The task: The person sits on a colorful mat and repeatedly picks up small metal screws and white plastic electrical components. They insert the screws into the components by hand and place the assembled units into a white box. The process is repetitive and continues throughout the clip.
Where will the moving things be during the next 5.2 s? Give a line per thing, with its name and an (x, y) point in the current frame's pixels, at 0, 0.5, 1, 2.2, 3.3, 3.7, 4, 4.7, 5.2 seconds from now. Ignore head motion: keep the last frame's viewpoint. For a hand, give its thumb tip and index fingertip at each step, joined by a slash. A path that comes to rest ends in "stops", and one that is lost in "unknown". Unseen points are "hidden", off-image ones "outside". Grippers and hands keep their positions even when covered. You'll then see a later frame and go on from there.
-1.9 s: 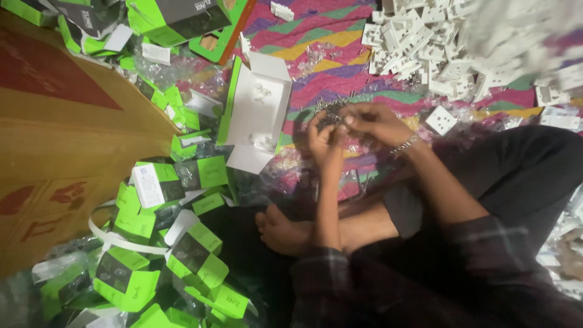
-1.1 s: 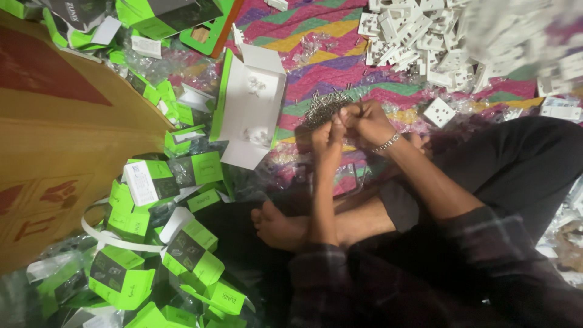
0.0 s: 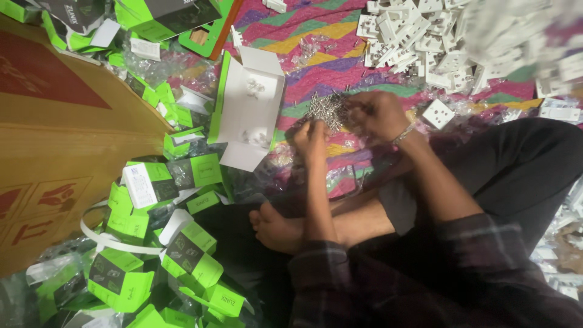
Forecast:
small thin metal screwdriver: (355, 104) (342, 121) (345, 108) hidden (348, 112) (346, 111) (357, 123) (353, 118) (350, 113)
left hand: (322, 120)/(325, 124) (322, 124)/(329, 128) (331, 126)/(331, 139) (348, 146)/(351, 140) (338, 124)/(340, 120) (330, 121)/(332, 117) (335, 121)/(337, 117) (353, 131)/(354, 126) (331, 124)/(328, 116)
right hand: (350, 113)/(347, 103) (333, 131)/(337, 129) (337, 109)/(335, 105) (408, 69)/(412, 59) (344, 124)/(347, 126) (352, 117)/(350, 117) (347, 130)/(349, 130) (386, 57)/(383, 64) (335, 121)/(334, 119)

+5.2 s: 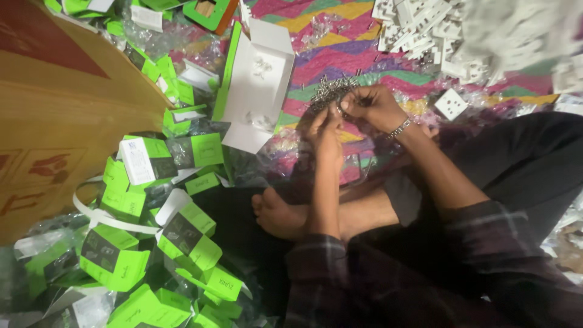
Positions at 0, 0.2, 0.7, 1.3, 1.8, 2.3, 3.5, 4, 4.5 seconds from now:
small thin metal screwdriver: (359, 99) (354, 94) (358, 97) (388, 76) (359, 90) (348, 101) (318, 41) (348, 66) (378, 90)
left hand: (338, 111)/(335, 103) (340, 112)/(334, 100) (338, 108)/(347, 114) (333, 106)/(339, 124) (327, 104)/(337, 119) (322, 106)/(340, 116) (354, 110)/(357, 106) (349, 104)/(342, 94) (344, 108)/(348, 106)
right hand: (343, 106)/(341, 105) (346, 106)/(340, 97) (343, 103)/(342, 108) (373, 65)/(375, 85) (347, 99)/(348, 103) (339, 114)/(342, 117) (315, 46)/(305, 30) (347, 64)/(349, 64) (360, 93)/(359, 97)

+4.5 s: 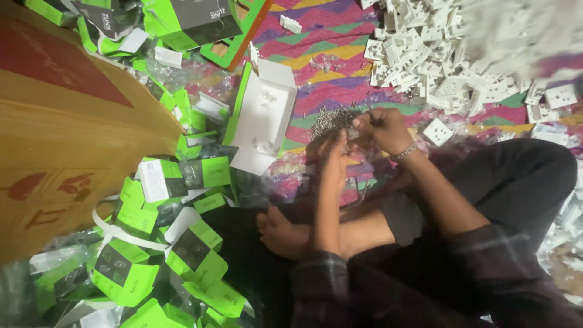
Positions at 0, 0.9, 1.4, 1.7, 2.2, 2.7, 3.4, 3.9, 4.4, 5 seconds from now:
small thin metal screwdriver: (372, 119) (350, 139) (350, 127) (351, 119) (356, 128) (350, 130) (343, 132) (357, 121) (352, 125) (363, 119)
small clear plastic screw packet: hidden hidden hidden hidden hidden hidden (331, 136) (339, 138) (342, 133) (344, 132)
left hand: (342, 135)/(346, 134) (340, 132)/(339, 129) (344, 145)/(349, 138) (346, 140)/(332, 132) (341, 135)/(345, 142) (337, 135)/(334, 131) (328, 135)/(322, 122) (330, 132)/(329, 118) (344, 134)/(341, 132) (340, 133)/(342, 130)
right hand: (356, 122)/(355, 125) (351, 142)/(347, 136) (354, 131)/(354, 118) (353, 129)/(350, 127) (344, 125)/(344, 136) (370, 104)/(370, 110) (339, 143)/(343, 139) (356, 133)/(360, 124) (346, 140)/(350, 135) (350, 129)/(354, 126)

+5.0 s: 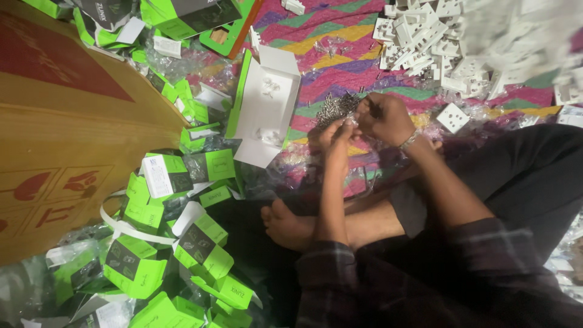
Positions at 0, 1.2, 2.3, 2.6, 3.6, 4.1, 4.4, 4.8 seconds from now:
small thin metal screwdriver: (372, 106) (365, 115) (334, 120) (327, 121) (345, 113) (348, 110) (347, 111) (352, 108)
left hand: (348, 121)/(350, 118) (350, 124)/(350, 121) (319, 126)/(320, 121) (316, 128)/(316, 125) (334, 122)/(332, 119) (333, 123)/(334, 121) (333, 122)/(341, 125) (338, 121)/(341, 121)
right hand: (358, 117)/(363, 113) (347, 119)/(347, 123) (337, 133)/(333, 120) (329, 136)/(328, 130) (346, 124)/(349, 122) (349, 118)/(353, 119) stops

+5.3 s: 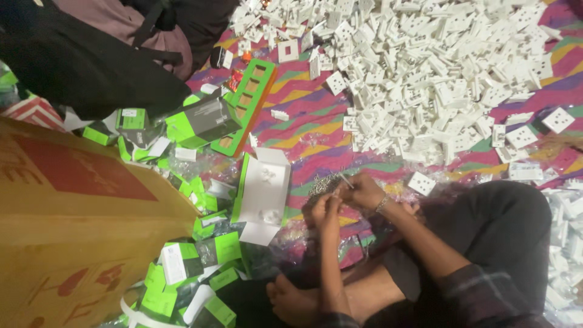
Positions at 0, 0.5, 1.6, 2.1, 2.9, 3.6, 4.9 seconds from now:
small thin metal screwdriver: (347, 181) (344, 181) (346, 183) (344, 183) (381, 161) (332, 133) (341, 179)
right hand: (337, 194)/(337, 195) (334, 192)/(338, 199) (339, 197)/(339, 198) (341, 193)/(339, 195) (370, 168)/(380, 163) (325, 134)/(333, 135) (346, 191)/(344, 188)

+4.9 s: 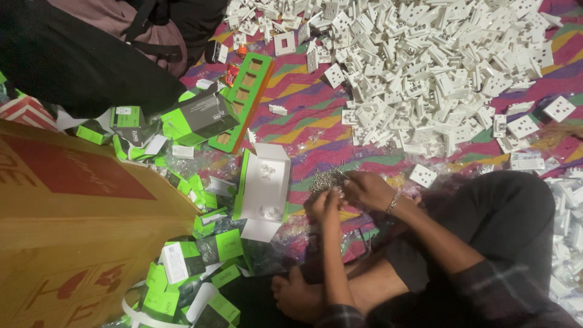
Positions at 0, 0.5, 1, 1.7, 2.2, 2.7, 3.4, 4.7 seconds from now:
small thin metal screwdriver: (342, 173) (345, 184) (345, 185) (345, 187) (341, 178) (343, 188) (343, 188) (353, 167)
left hand: (337, 188)/(340, 189) (329, 188)/(333, 187) (352, 201)/(353, 195) (333, 193)/(327, 187) (330, 192)/(334, 188) (336, 193)/(336, 191) (331, 194)/(333, 191) (337, 200)/(339, 198)
right hand: (346, 186)/(345, 182) (341, 203)/(336, 191) (355, 186)/(351, 174) (333, 194)/(332, 195) (335, 192)/(337, 194) (332, 189)/(335, 200) (332, 191)/(332, 196) (349, 167)/(348, 163)

